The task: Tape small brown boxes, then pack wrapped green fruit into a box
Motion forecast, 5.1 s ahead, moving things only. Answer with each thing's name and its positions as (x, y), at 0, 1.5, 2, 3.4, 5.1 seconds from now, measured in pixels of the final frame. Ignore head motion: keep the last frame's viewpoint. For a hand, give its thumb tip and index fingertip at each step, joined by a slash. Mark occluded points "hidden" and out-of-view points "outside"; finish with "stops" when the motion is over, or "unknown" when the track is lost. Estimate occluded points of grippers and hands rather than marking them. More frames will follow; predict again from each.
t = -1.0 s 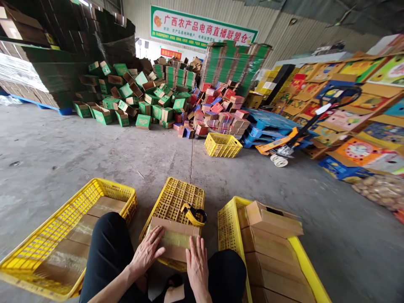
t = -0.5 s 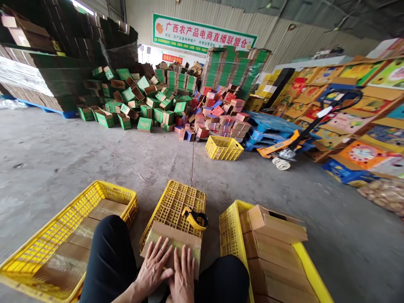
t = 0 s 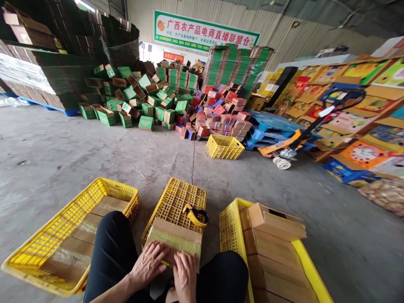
left hand: (165, 267)/(170, 249) (167, 254)/(168, 238) (166, 245)/(170, 232) (155, 237)/(159, 225) (157, 231)/(156, 220)
right hand: (177, 261)/(172, 253) (180, 260)/(185, 247) (179, 248)/(182, 236) (192, 248)/(197, 235) (190, 240)/(194, 230)

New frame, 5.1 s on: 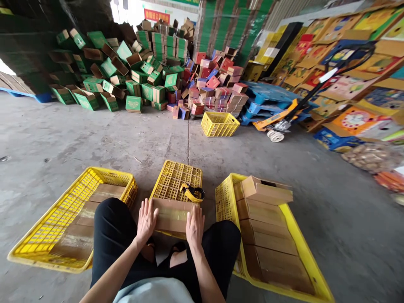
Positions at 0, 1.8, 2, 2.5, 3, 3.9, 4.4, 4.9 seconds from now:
small brown taped cardboard box: (172, 216) (172, 217) (172, 219) (172, 217) (172, 216) (173, 214) (164, 208) (180, 213)
left hand: (157, 210)/(155, 200) (154, 215)/(147, 202) (157, 223)/(152, 208) (163, 237)/(169, 222) (154, 226)/(149, 211) (152, 216)/(149, 206) (178, 229)/(173, 202) (197, 239)/(198, 212)
right hand: (189, 214)/(193, 205) (196, 218)/(194, 214) (192, 220)/(195, 212) (170, 235)/(170, 221) (191, 228)/(191, 217) (195, 210)/(194, 210) (189, 212)/(183, 207) (199, 213)/(194, 204)

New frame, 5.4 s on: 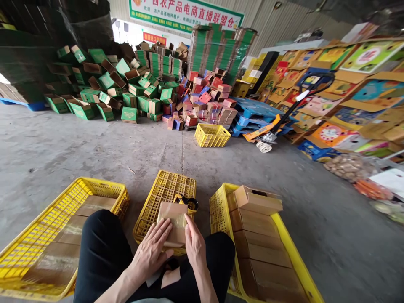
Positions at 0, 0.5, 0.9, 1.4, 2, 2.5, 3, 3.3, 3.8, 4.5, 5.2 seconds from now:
left hand: (170, 247)/(173, 224) (182, 247)/(181, 219) (184, 243)/(184, 217) (175, 244)/(173, 213) (172, 242)/(165, 214) (172, 244)/(166, 218) (166, 240)/(164, 217) (159, 237)/(163, 217) (158, 239)/(162, 225) (169, 246)/(170, 223) (185, 253)/(185, 230)
right hand: (187, 226)/(184, 214) (185, 224)/(184, 213) (187, 222)/(184, 214) (185, 223)/(184, 211) (181, 224)/(178, 213) (176, 225)/(173, 213) (175, 225)/(170, 217) (175, 226)/(170, 223) (162, 232)/(157, 225) (173, 243)/(176, 225) (186, 245)/(186, 230)

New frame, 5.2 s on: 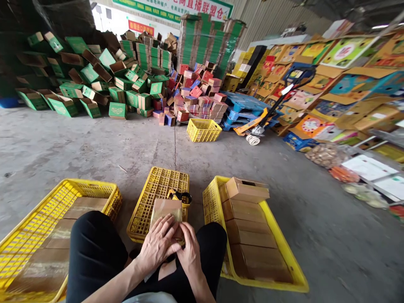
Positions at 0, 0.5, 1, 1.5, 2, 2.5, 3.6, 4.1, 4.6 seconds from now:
left hand: (179, 245)/(179, 223) (180, 243)/(180, 222) (180, 243)/(180, 221) (181, 239)/(180, 219) (176, 235)/(174, 212) (159, 226)/(154, 206) (154, 226)/(155, 210) unknown
right hand: (180, 237)/(180, 223) (185, 220)/(180, 213) (182, 218)/(176, 210) (185, 217)/(180, 208) (181, 216)/(178, 209) (181, 215)/(178, 211) unknown

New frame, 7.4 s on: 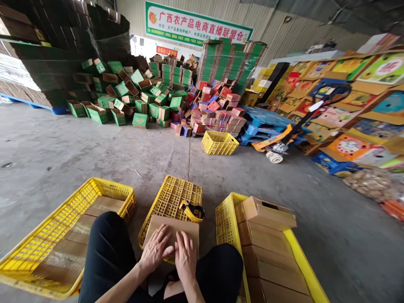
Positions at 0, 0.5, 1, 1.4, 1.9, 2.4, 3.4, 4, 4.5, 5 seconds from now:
left hand: (172, 247)/(173, 230) (163, 243)/(162, 225) (176, 245)/(177, 228) (169, 244)/(172, 230) (169, 244)/(173, 231) (162, 260)/(166, 240) (166, 257)/(165, 234) (158, 234)/(154, 218) (154, 227)/(149, 214) unknown
right hand: (178, 243)/(177, 232) (185, 244)/(189, 233) (181, 245)/(184, 232) (179, 245)/(181, 233) (172, 244)/(175, 231) (174, 255)/(172, 241) (165, 254)/(165, 236) (184, 235)/(196, 226) (192, 229)/(192, 226) (190, 234)/(197, 223)

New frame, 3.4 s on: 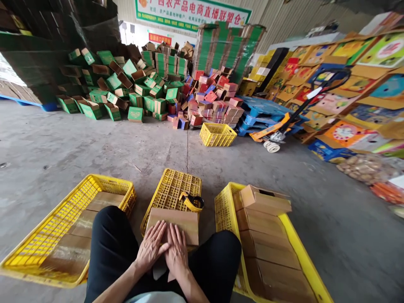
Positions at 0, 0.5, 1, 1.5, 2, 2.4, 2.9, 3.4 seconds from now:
left hand: (168, 245)/(167, 225) (159, 225)/(155, 210) (155, 218)/(150, 207) unknown
right hand: (167, 243)/(167, 227) (185, 224)/(196, 215) (192, 218)/(193, 216) (191, 223)/(197, 213) (165, 239)/(170, 222) (180, 234)/(184, 220) (172, 238)/(175, 223) (180, 248)/(172, 238)

